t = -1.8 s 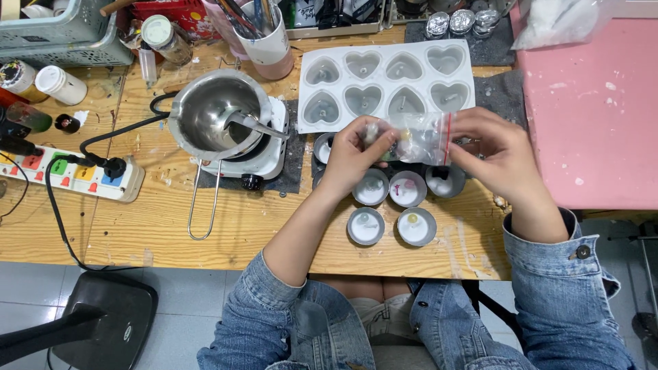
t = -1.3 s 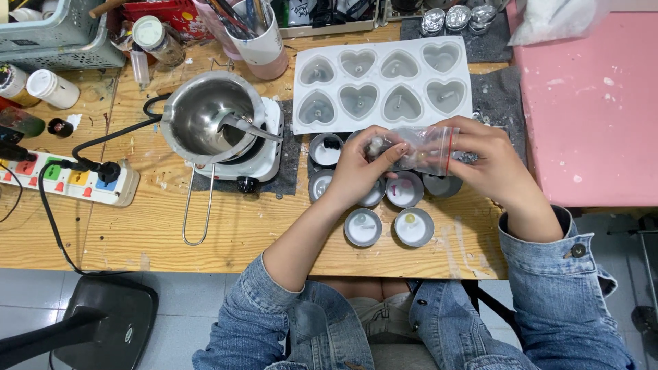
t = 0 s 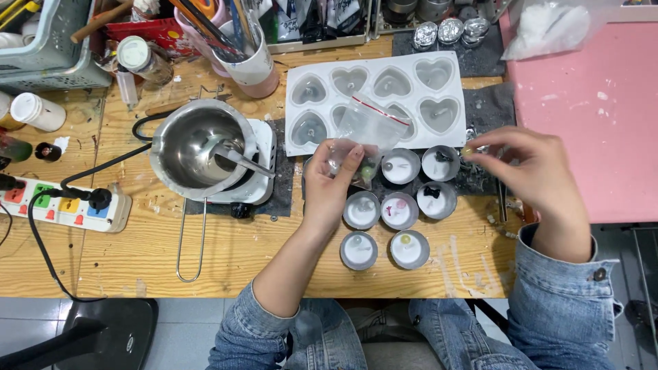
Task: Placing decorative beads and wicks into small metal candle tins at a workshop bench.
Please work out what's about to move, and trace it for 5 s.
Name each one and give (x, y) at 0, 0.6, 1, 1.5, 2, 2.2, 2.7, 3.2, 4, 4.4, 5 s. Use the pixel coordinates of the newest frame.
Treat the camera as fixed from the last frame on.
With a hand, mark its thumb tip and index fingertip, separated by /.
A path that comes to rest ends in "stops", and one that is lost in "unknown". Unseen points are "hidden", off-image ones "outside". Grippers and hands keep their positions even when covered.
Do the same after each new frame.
clear zip bag of beads: (368, 134) (377, 137) (378, 137) (379, 137) (380, 136) (382, 135) (383, 135) (385, 134) (400, 145) (404, 149) (413, 175)
yellow bead: (466, 152) (445, 157) (433, 160) (432, 160) (431, 160) (432, 159) (431, 158) (431, 157) hidden hidden hidden
green bead: (367, 172) (369, 176) (370, 177) (371, 176) (372, 176) (372, 176) (374, 176) (376, 175) (382, 182) (384, 184) (386, 200)
left hand: (359, 150)/(359, 150) (366, 156)/(363, 154) (366, 155)/(365, 154) (368, 155)/(366, 155) (370, 156)/(367, 154) (370, 155)/(368, 153) (371, 154)/(369, 153) (374, 154)/(373, 151) (385, 164)/(383, 157) (387, 166)/(385, 158) (398, 186)/(397, 171)
right hand: (477, 153)/(477, 142) (430, 172)/(429, 161) (445, 165)/(442, 158) (454, 175)/(436, 160) (454, 173)/(435, 158) (452, 166)/(443, 155) (443, 166)/(443, 158) (455, 144)/(454, 136) (438, 203)/(436, 193) (448, 188)/(445, 178) (456, 174)/(450, 155)

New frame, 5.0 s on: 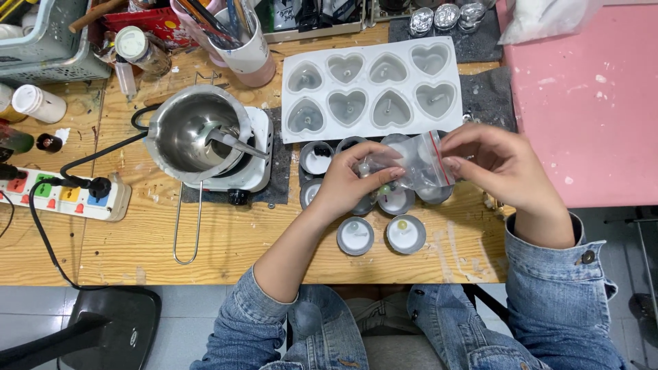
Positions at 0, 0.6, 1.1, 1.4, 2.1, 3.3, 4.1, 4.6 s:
clear zip bag of beads: (411, 163) (416, 147) (430, 162) (429, 162) (429, 156) (338, 84) (347, 82) (350, 80)
black bead: hidden hidden hidden hidden (414, 156) (368, 149) (354, 154) (346, 157)
green bead: (385, 189) (392, 183) (398, 179) (402, 176) (399, 165) (337, 119) (342, 120) (343, 118)
left hand: (396, 175)/(396, 160) (392, 171)/(389, 142) (395, 174)/(399, 156) (395, 173)/(391, 150) (387, 162)/(386, 138) (328, 122)/(310, 103) stops
right hand: (454, 162)/(449, 143) (454, 156)/(440, 146) (431, 174)/(426, 159) (436, 169)/(422, 155) (435, 166)/(430, 153) (379, 148)/(380, 137) (350, 164)/(351, 157) (364, 165)/(356, 161)

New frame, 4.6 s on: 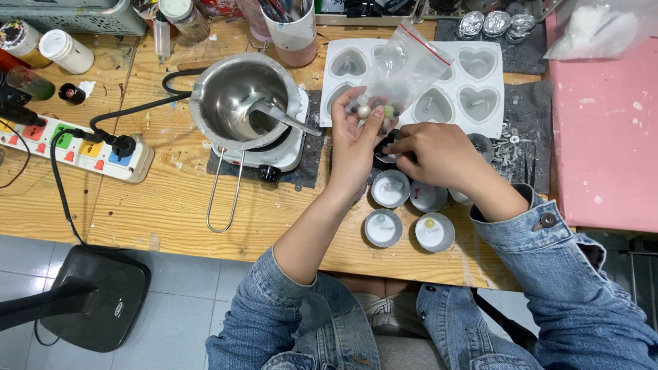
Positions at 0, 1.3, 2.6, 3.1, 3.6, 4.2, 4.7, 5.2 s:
clear zip bag of beads: (403, 72) (457, 134) (453, 148) (457, 161) (456, 163) (463, 156) (459, 154) (428, 117)
green bead: (389, 110) (424, 150) (421, 161) (425, 175) (426, 177) hidden hidden (400, 143)
left hand: (377, 111)/(361, 89) (413, 140)/(417, 131) (421, 148)/(420, 135) (423, 149)/(429, 156) (429, 151)/(427, 147) (431, 152)/(433, 139) (433, 156)/(433, 147) (398, 121)/(387, 115)
right hand: (401, 160)/(392, 156) (505, 136)/(507, 123) (499, 151)/(490, 132) (478, 166)/(465, 151) (466, 170)/(461, 151) (464, 162)/(466, 141) (458, 156)/(459, 146) (439, 215)/(438, 197)

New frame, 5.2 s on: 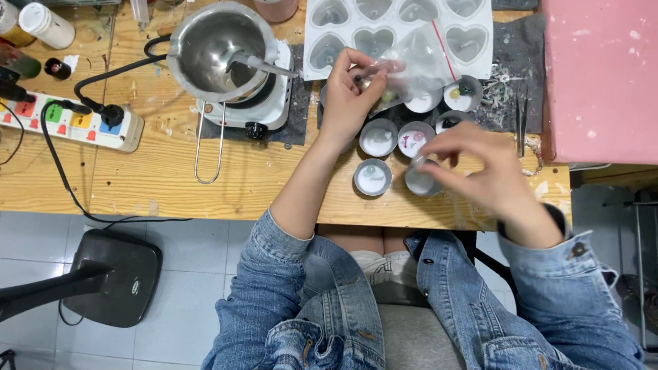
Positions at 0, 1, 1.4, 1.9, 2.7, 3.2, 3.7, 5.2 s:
clear zip bag of beads: (414, 66) (417, 65) (428, 68) (446, 131) (448, 114) (438, 122) (397, 91) (333, 126)
pale translucent bead: (418, 162) (365, 185) (372, 203) stops
grey translucent bead: hidden hidden hidden hidden hidden hidden (495, 115) (410, 107)
green bead: (388, 97) (389, 95) (394, 100) (408, 141) (417, 122) hidden hidden hidden
left hand: (383, 74)/(372, 67) (388, 70)/(377, 62) (388, 71)/(382, 51) (421, 118)/(412, 83) (410, 133)/(412, 98) (417, 139)/(411, 107) (371, 114)/(364, 97) (317, 146)/(317, 131)
right hand: (428, 165)/(426, 146) (391, 200)/(375, 186) (459, 145)/(449, 130) (500, 133)/(504, 114) (466, 123)/(463, 112) (444, 145)/(439, 127) (496, 122)/(502, 109) (432, 111)/(421, 105)

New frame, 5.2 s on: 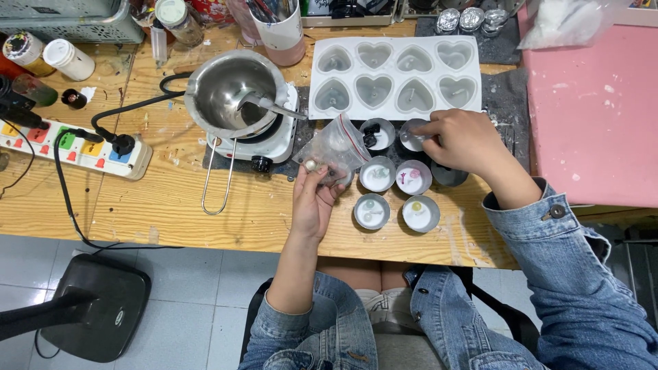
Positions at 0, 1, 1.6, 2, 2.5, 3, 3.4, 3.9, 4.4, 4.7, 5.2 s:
clear zip bag of beads: (335, 151) (432, 147) (438, 145) (435, 153) (423, 145) (377, 93) (356, 127) (333, 163) (332, 160) stops
green bead: hidden hidden (407, 144) (420, 163) (439, 149) (461, 143) (443, 156) (429, 212) (428, 217) (428, 220) (427, 225)
left hand: (320, 169)/(320, 155) (391, 137)/(403, 136) (399, 150)/(401, 133) (410, 158)/(414, 150) (402, 149)/(397, 146) (365, 119)/(367, 103) (348, 150)/(347, 143) (331, 179)/(330, 173) (328, 175)/(328, 167) stops
right hand: (427, 140)/(417, 135) (470, 151)/(476, 140) (448, 159)/(441, 143) (435, 171)/(431, 149) (443, 157)/(443, 145) (468, 151)/(468, 142) (452, 162)/(451, 151) (445, 219)/(440, 207) (442, 232)/(437, 220) (437, 233)/(429, 223) (448, 241)/(436, 227)

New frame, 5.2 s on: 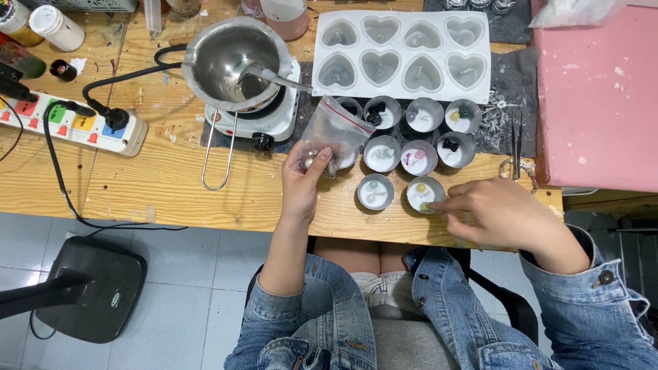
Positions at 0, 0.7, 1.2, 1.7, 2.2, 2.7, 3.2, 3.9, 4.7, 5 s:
clear zip bag of beads: (334, 136) (403, 90) (408, 126) (425, 112) (440, 113) (430, 114) (430, 105) (407, 79) stops
left hand: (329, 151)/(328, 145) (389, 115)/(389, 106) (390, 137)/(384, 131) (382, 114)/(393, 98) (412, 119)/(416, 96) (408, 113)/(409, 96) (415, 123)/(406, 103) (394, 99)/(382, 87) stops
right hand: (446, 222)/(433, 208) (444, 223)/(430, 207) (468, 128)/(464, 120) (445, 123)/(437, 106) (446, 127)/(442, 103) (428, 139)/(425, 120) (437, 128)/(436, 112) (449, 150)/(443, 142) (455, 158)/(443, 152) (453, 159)/(442, 151)

